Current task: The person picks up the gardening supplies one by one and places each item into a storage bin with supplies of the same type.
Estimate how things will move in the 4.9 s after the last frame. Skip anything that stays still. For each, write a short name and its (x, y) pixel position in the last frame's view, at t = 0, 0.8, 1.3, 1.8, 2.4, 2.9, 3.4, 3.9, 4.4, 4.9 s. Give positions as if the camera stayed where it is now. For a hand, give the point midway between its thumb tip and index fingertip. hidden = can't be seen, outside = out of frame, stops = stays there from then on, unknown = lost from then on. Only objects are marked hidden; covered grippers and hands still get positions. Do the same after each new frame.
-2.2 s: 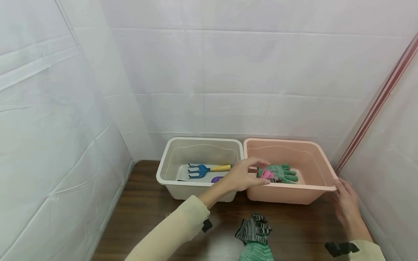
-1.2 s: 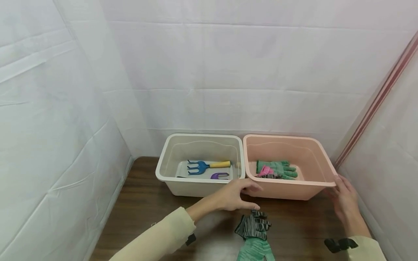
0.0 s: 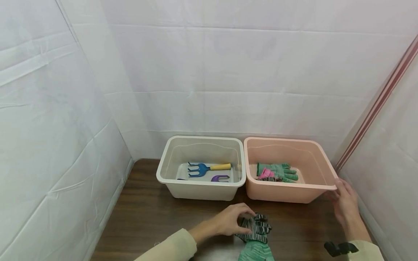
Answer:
black and gray striped glove: (256, 228) (256, 229) (257, 229) (257, 228) (255, 227) (253, 226) (250, 223) (251, 219) (252, 217) (253, 215)

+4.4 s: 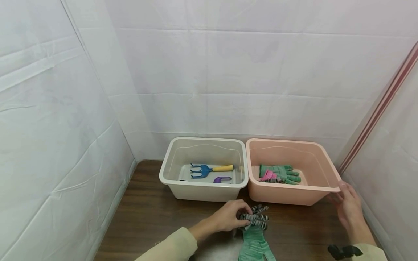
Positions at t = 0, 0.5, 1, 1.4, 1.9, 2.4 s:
black and gray striped glove: (255, 218) (255, 216) (258, 214) (262, 211) (267, 208) hidden
left hand: (245, 214) (245, 213) (248, 210) (251, 208) (256, 205) unknown

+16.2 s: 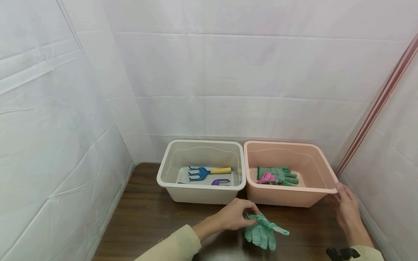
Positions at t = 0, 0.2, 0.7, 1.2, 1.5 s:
light green knit glove: (262, 230) (265, 222) (269, 206) (268, 199) hidden
left hand: (252, 214) (254, 208) (256, 195) (255, 188) unknown

